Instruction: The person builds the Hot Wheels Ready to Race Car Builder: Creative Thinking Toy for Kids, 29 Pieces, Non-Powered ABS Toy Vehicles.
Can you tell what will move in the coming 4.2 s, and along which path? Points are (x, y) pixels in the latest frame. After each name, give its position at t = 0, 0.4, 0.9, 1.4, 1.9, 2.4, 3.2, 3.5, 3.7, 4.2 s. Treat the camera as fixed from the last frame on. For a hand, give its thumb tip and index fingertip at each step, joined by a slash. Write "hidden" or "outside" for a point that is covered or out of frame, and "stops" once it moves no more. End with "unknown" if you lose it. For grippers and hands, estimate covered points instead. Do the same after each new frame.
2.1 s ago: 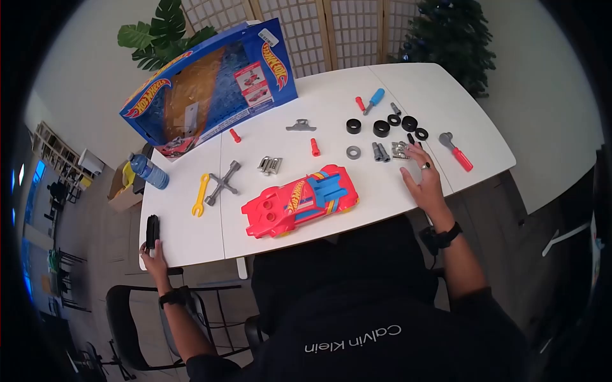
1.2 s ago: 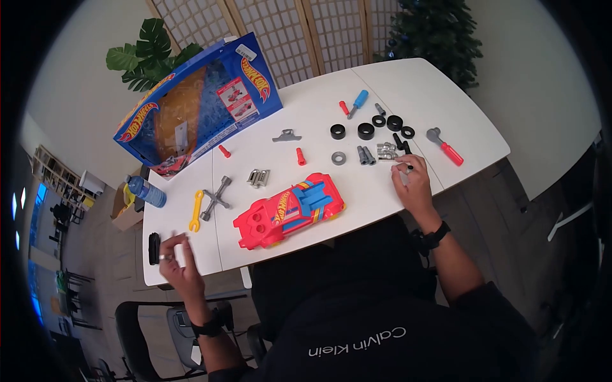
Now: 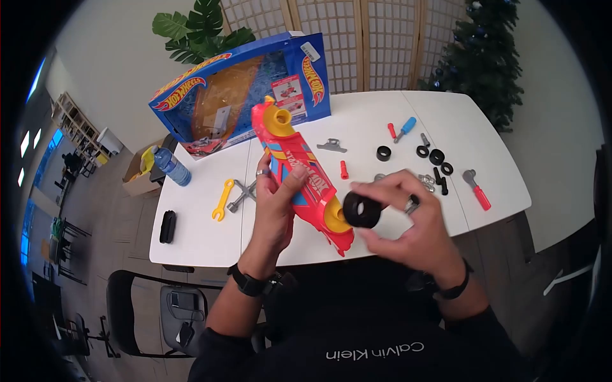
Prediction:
red and yellow toy car: (301, 177) (304, 209) (287, 224) (268, 221) (262, 222) (263, 219) (301, 212) (305, 209) (305, 211) (304, 214)
wide black tire: (361, 209) (344, 234) (312, 263) (262, 252) (251, 253) (261, 252) (321, 233) (323, 237) (325, 239) (329, 244)
thin black wheel ring: (447, 169) (447, 169) (447, 169) (447, 169) (447, 169) (448, 168) (350, 239) (329, 237) (331, 236) (333, 245)
left hand: (303, 168)/(285, 146) (306, 212)/(309, 194) (319, 263)/(304, 218) (250, 238)/(281, 213) (242, 241)/(278, 216) (250, 242)/(281, 220) (310, 229)/(287, 199) (310, 230)/(283, 199) (316, 234)/(282, 201) (338, 252)/(287, 201)
right hand: (369, 221)/(363, 177) (338, 247)/(334, 214) (359, 243)/(358, 210) (426, 158)/(432, 147) (413, 172)/(417, 162) (456, 176)/(454, 169) (356, 255)/(350, 224) (332, 252)/(327, 222) (328, 245)/(327, 222) (336, 229)/(340, 221)

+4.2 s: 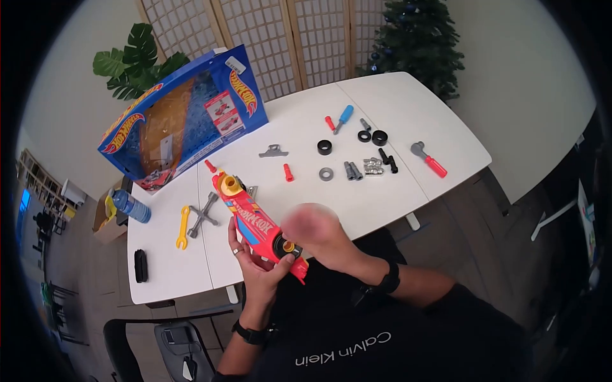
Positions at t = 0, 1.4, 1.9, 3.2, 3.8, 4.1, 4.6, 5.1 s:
red and yellow toy car: (256, 224) (246, 234) (255, 238) (218, 238) (198, 246) (211, 243) (227, 237) (233, 226)
wide black tire: (285, 247) hidden hidden (234, 263) (196, 271) (209, 269) (240, 259) (262, 246)
thin black wheel ring: (288, 247) (276, 259) (281, 261) (229, 266) (191, 273) (203, 271) (238, 261) (265, 245)
black toy bolt: (393, 164) (393, 164) (393, 164) (393, 164) (393, 164) (394, 165) (362, 166) (260, 252)
left hand: (292, 254)/(234, 216) (261, 250)/(227, 229) (285, 266)/(235, 228) (225, 263)/(210, 233) (177, 271)/(202, 240) (189, 276)/(215, 240) (241, 271)/(218, 230) (273, 257)/(217, 218)
right hand: (283, 231)/(287, 223) (279, 251)/(277, 241) (276, 246)/(285, 246) (302, 239)/(304, 235) (401, 171)/(405, 159) (393, 172)/(401, 166) (374, 169)/(373, 155) (289, 246)/(260, 244)

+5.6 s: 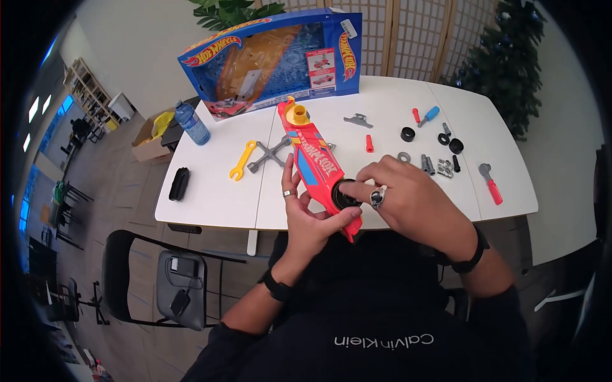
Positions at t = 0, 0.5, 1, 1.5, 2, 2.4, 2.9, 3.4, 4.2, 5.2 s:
red and yellow toy car: (318, 164) (322, 164) (325, 165) (324, 167) (326, 172) (324, 168) (321, 168) (322, 164) (302, 177) (312, 166)
wide black tire: (343, 194) (348, 193) (347, 195) (346, 197) (346, 199) (351, 201) (354, 203) (320, 205) hidden hidden
thin black wheel ring: (346, 194) (350, 193) hidden hidden hidden hidden hidden (315, 208) hidden hidden
black toy bolt: (353, 191) (352, 190) hidden hidden hidden hidden hidden (320, 207) hidden hidden
wide black tire: (456, 146) (456, 146) (456, 146) (456, 146) (456, 146) (456, 146) (456, 146) (456, 146) (456, 146) (382, 176)
left hand: (357, 207)/(294, 151) (357, 205)/(296, 151) (356, 208)/(299, 155) (358, 211)/(303, 156) (358, 215)/(302, 160) (365, 212)/(302, 158) (362, 214)/(297, 165) (321, 222)/(304, 161) (309, 189)/(303, 167) (321, 183)/(315, 164)
right hand: (365, 199)/(364, 188) (378, 200)/(369, 189) (366, 215)/(358, 200) (368, 218)/(362, 207) (371, 213)/(359, 197) (370, 211)/(357, 192) (374, 209)/(362, 195) (371, 198)/(374, 170) (387, 204)/(386, 165) (389, 195)/(387, 153)

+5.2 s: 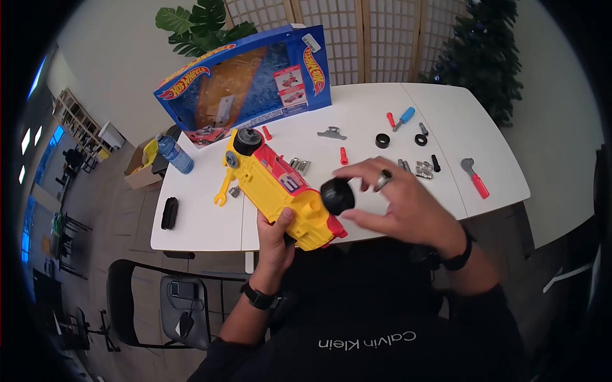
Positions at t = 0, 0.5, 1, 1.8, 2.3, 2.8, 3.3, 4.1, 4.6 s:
red and yellow toy car: (280, 189) (287, 195) (263, 203) (237, 214) (240, 210) (234, 214) (234, 208) (266, 191) (257, 188)
wide black tire: (338, 196) (325, 219) (286, 229) (247, 253) (256, 248) (252, 250) (249, 237) (290, 224) (290, 219)
thin black wheel ring: (421, 139) (421, 139) (421, 139) (421, 139) (421, 139) (421, 139) (421, 139) (326, 197) (296, 218)
left hand: (288, 205)/(284, 186) (302, 228)/(291, 193) (274, 242)/(269, 199) (229, 267)/(257, 192) (236, 262)/(264, 193) (237, 264)/(258, 198) (238, 250)/(254, 194) (274, 241)/(268, 187) (289, 236)/(259, 190)
right hand: (348, 213)/(341, 172) (318, 238)/(325, 199) (325, 254)/(322, 201) (451, 160)/(455, 152) (400, 165)/(395, 150) (424, 146)/(421, 131) (438, 154)/(438, 141) (340, 217)/(322, 177) (306, 241)/(294, 202)

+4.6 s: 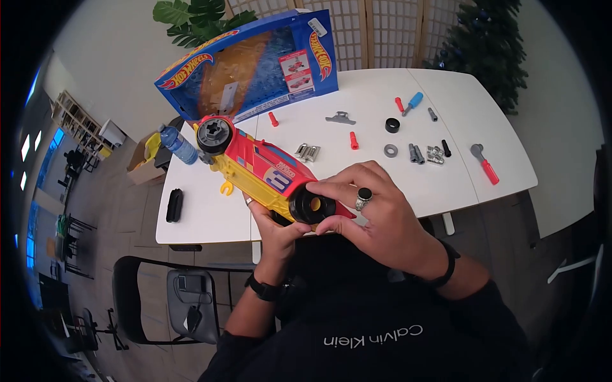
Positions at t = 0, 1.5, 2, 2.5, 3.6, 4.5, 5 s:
red and yellow toy car: (268, 174) (285, 198) (291, 189) (310, 183) (308, 181) (305, 183) (311, 182)
wide black tire: (304, 205) (302, 233) (312, 222) (334, 209) (337, 211) (335, 208) (340, 211)
thin black wheel ring: (314, 203) (303, 235) (314, 224) (340, 208) (343, 210) (341, 207) (347, 210)
black toy bolt: (446, 148) hidden (453, 137) (353, 202) (350, 210) (342, 205) (352, 211)
left hand: (305, 223)/(270, 176) (295, 250)/(302, 185) (301, 233)/(282, 184) (327, 222)/(305, 179) (334, 225)/(297, 178) (329, 222)/(295, 178) (337, 225)/(300, 179)
right hand: (325, 227)/(312, 185) (442, 122)/(449, 125) (455, 139)/(461, 139) (372, 212)/(372, 194) (359, 217)/(362, 198) (365, 213)/(363, 199) (365, 213)/(364, 198)

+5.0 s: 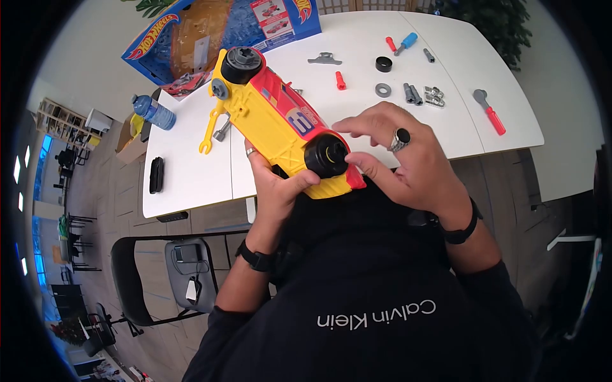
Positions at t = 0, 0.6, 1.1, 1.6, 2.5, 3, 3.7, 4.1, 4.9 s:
red and yellow toy car: (285, 124) (283, 122) (274, 126) (266, 128) (297, 111) (276, 131) (271, 156) (296, 170) (312, 203)
wide black tire: hidden hidden hidden hidden (295, 173) (270, 203) (294, 214) (318, 223) (338, 247)
thin black wheel ring: hidden hidden hidden hidden hidden (262, 207) (291, 218) (319, 227) (336, 251)
black toy bolt: hidden hidden hidden hidden hidden hidden (290, 220) (320, 229) (336, 252)
wide black tire: (323, 156) (324, 158) (322, 161) (322, 161) (360, 149) (331, 167) (319, 177) hidden hidden
thin black wheel ring: (330, 154) (332, 156) (330, 161) (329, 161) (371, 146) (340, 166) hidden hidden hidden
small black tire: (383, 64) (383, 64) (383, 64) (383, 64) (383, 64) (383, 64) (383, 64) (382, 48) (288, 147)
left hand: (318, 173)/(274, 123) (320, 176)/(269, 124) (328, 185)/(254, 125) (334, 180)/(248, 129) (320, 165)/(261, 107) (243, 203)/(281, 157) (246, 182)/(298, 141) (267, 187)/(304, 140) (266, 159)/(301, 135)
right hand: (351, 155)/(348, 136) (354, 161)/(344, 144) (356, 164)/(335, 149) (356, 163)/(338, 143) (332, 165)/(343, 120) (326, 178)/(315, 135) (390, 65)/(389, 50) (382, 56)/(378, 40) (314, 185)/(307, 146)

